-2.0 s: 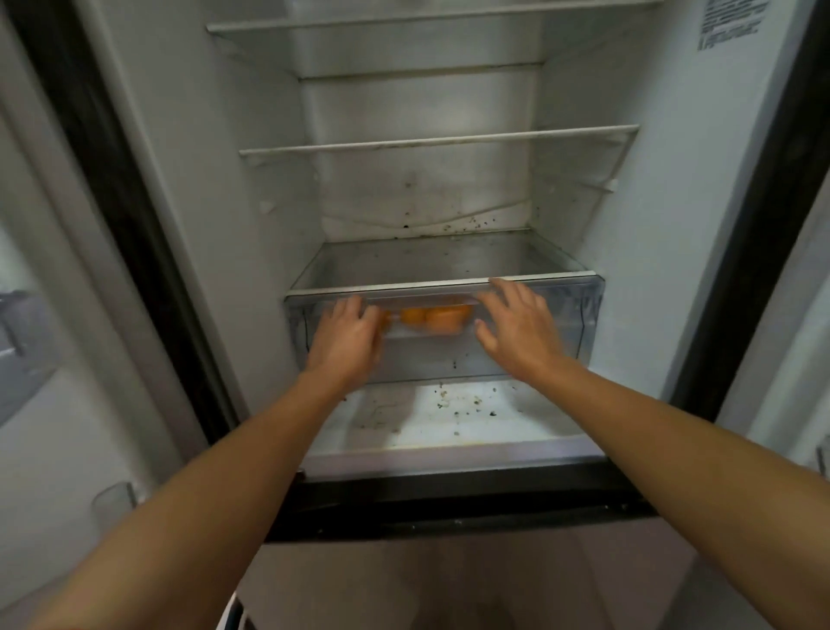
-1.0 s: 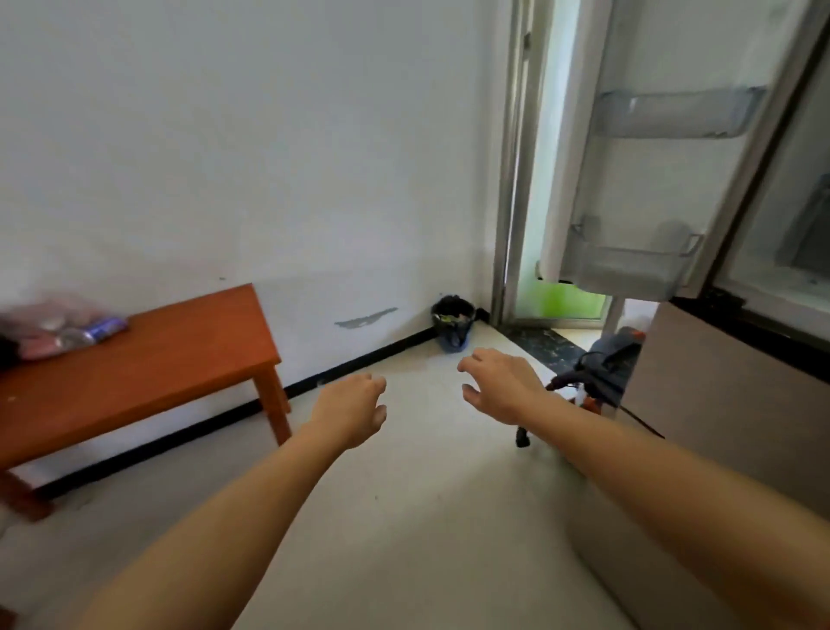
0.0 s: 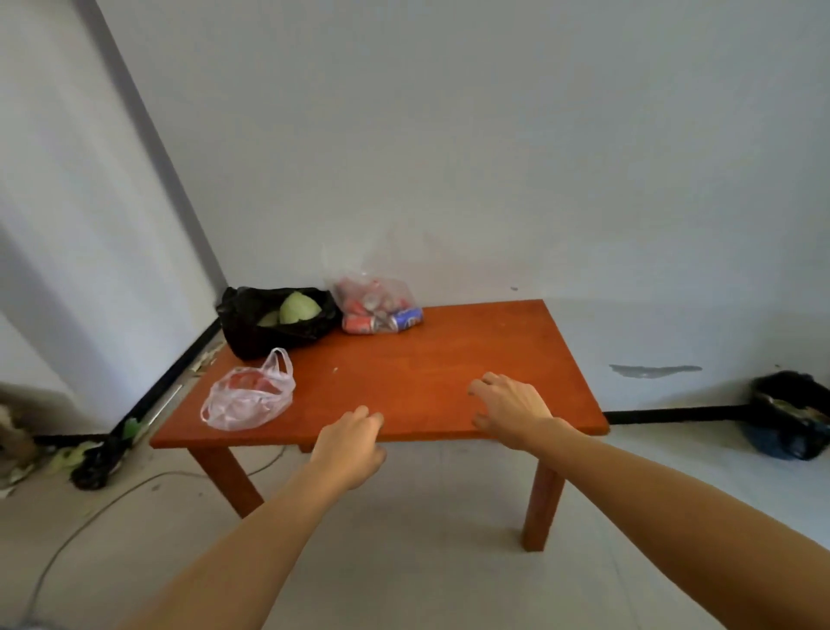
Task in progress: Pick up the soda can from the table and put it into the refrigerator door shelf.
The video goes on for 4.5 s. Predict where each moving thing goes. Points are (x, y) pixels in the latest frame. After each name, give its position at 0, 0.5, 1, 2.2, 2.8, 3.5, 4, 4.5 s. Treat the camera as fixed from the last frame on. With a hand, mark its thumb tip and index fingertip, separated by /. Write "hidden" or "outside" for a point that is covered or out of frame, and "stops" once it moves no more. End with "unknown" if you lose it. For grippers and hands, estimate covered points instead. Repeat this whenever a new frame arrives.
red soda can: hidden hidden hidden (375, 298) (372, 299) (367, 288) (354, 270) (427, 294)
red soda can: hidden hidden hidden (395, 300) (390, 306) (394, 288) (397, 273) (472, 314)
left hand: (386, 441)/(381, 426) (321, 345)/(319, 337) (327, 290)/(329, 287) (374, 303)/(382, 288) (377, 311)/(374, 290) (369, 297)/(367, 283) (357, 280)/(362, 261) (424, 314)/(444, 285)
right hand: (470, 406)/(466, 386) (374, 331)/(374, 321) (352, 295)/(353, 293) (429, 314)/(424, 315) (390, 315)/(388, 303) (388, 291)/(393, 288) (395, 279)/(398, 270) (471, 329)/(481, 314)

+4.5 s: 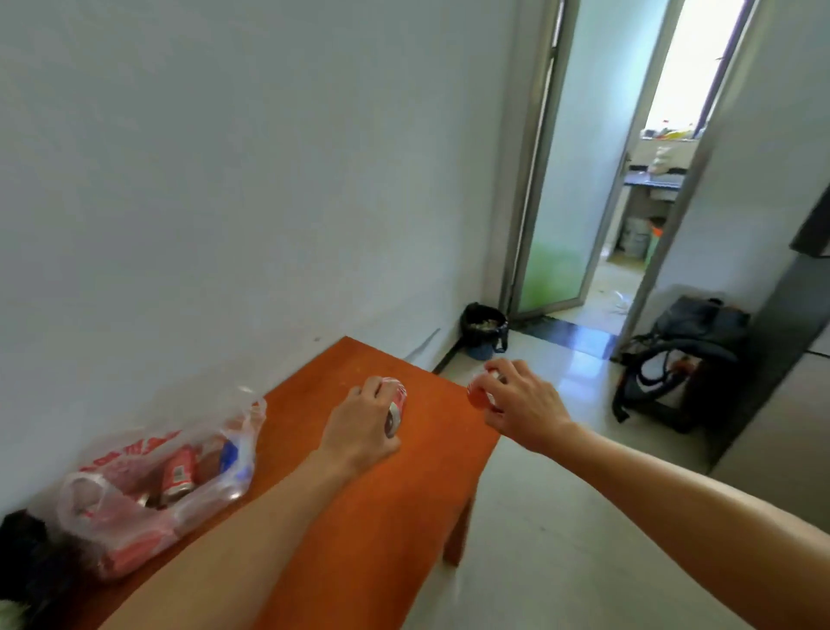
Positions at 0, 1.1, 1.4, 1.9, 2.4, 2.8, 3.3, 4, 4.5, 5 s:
red soda can: (393, 407) outside outside outside outside outside outside stops
red soda can: (485, 392) outside outside outside outside outside outside stops
left hand: (400, 436)/(395, 380) outside outside outside outside outside (829, 306)/(809, 301) (623, 471)/(603, 473) (426, 485)/(407, 489) (233, 506)/(214, 500)
right hand: (485, 411)/(478, 386) outside outside outside outside outside outside (634, 418)/(611, 404) (441, 417)/(423, 408) (281, 460)/(264, 449)

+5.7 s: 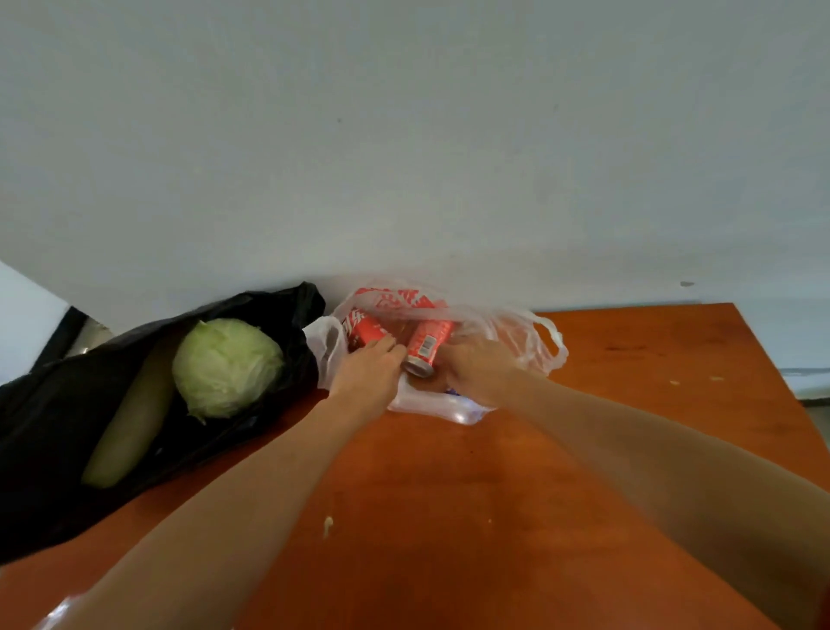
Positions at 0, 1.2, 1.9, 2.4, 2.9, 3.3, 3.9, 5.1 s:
red soda can: hidden (373, 380) outside hidden hidden hidden hidden hidden
blue soda can: (462, 401) (445, 394) outside hidden hidden hidden hidden hidden
left hand: (395, 364)/(402, 353) (364, 404)/(380, 353) outside unknown
right hand: (439, 370)/(433, 363) (434, 419)/(421, 358) outside unknown

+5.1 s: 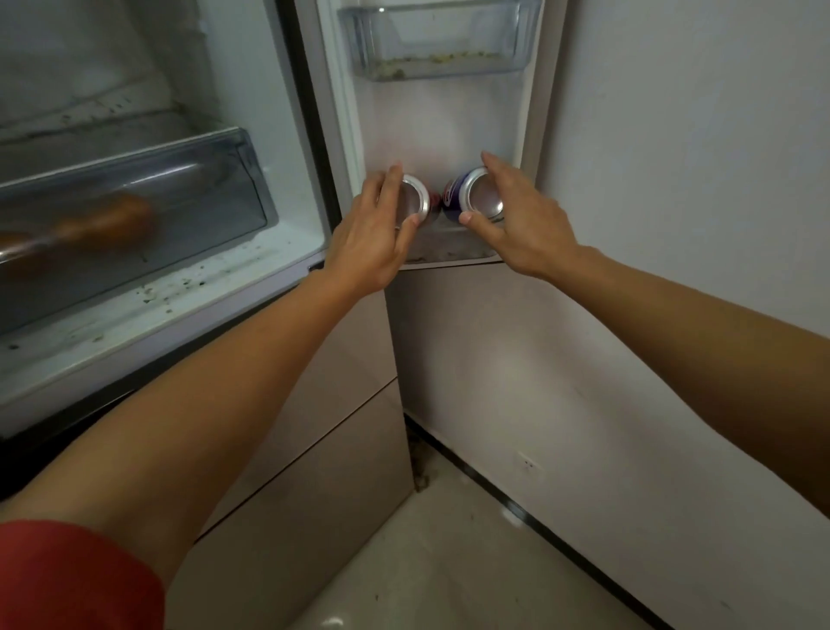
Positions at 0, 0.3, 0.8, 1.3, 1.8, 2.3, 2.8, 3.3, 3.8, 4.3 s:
left hand: (419, 211)/(398, 163) (380, 284)/(374, 256) outside unknown
right hand: (466, 212)/(486, 155) (456, 251)/(453, 228) outside unknown

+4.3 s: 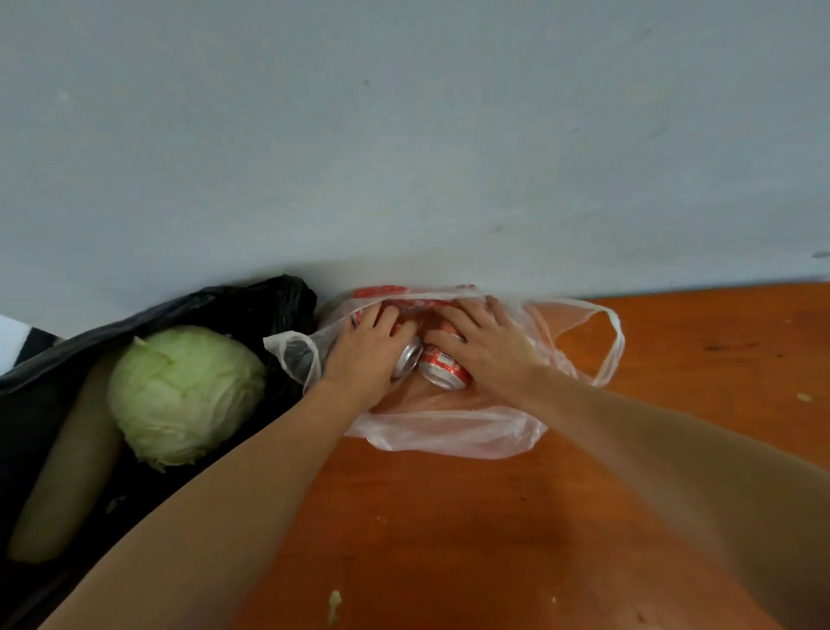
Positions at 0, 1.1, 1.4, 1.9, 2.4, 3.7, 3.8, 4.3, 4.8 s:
red soda can: (403, 355) outside hidden hidden hidden hidden hidden hidden hidden
red soda can: (445, 360) outside hidden hidden hidden hidden hidden hidden hidden
left hand: (394, 369)/(406, 331) outside/(438, 480) unknown

